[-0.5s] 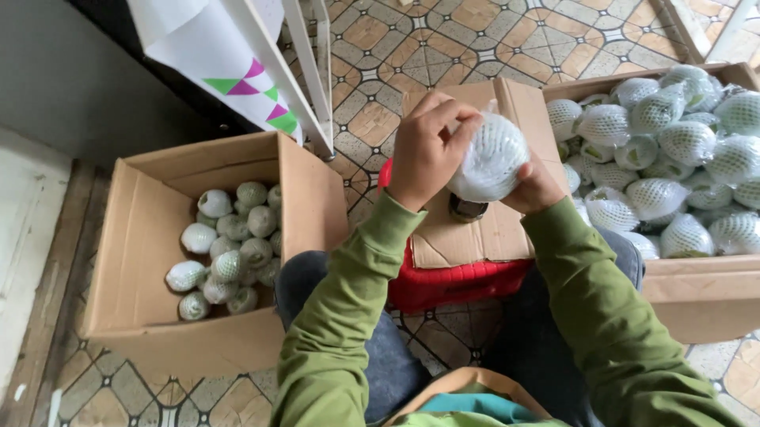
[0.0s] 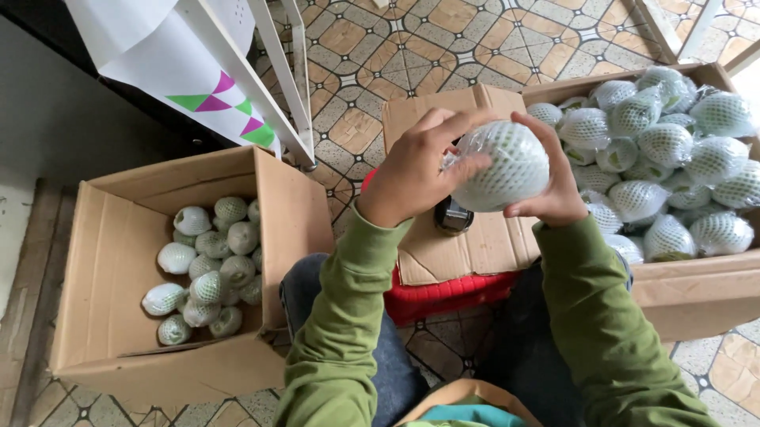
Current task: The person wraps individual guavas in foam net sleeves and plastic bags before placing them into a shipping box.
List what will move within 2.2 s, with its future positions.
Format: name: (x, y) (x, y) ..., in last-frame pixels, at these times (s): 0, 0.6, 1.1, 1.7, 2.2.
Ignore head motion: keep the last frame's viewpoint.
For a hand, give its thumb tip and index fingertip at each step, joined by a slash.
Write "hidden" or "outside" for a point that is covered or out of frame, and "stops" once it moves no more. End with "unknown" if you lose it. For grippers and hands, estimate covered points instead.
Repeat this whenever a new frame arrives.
guava in foam net and plastic bag: (500, 165) (539, 146) (533, 135) (527, 133) (540, 129)
left hand: (486, 160)/(491, 111) (494, 149)/(512, 143) (502, 142)/(516, 134) (492, 137)/(507, 130) (525, 173)/(538, 168)
right hand: (503, 218)/(520, 112) (596, 161)/(546, 115) (590, 140)/(523, 111) (565, 142)/(528, 104) (581, 146)/(550, 105)

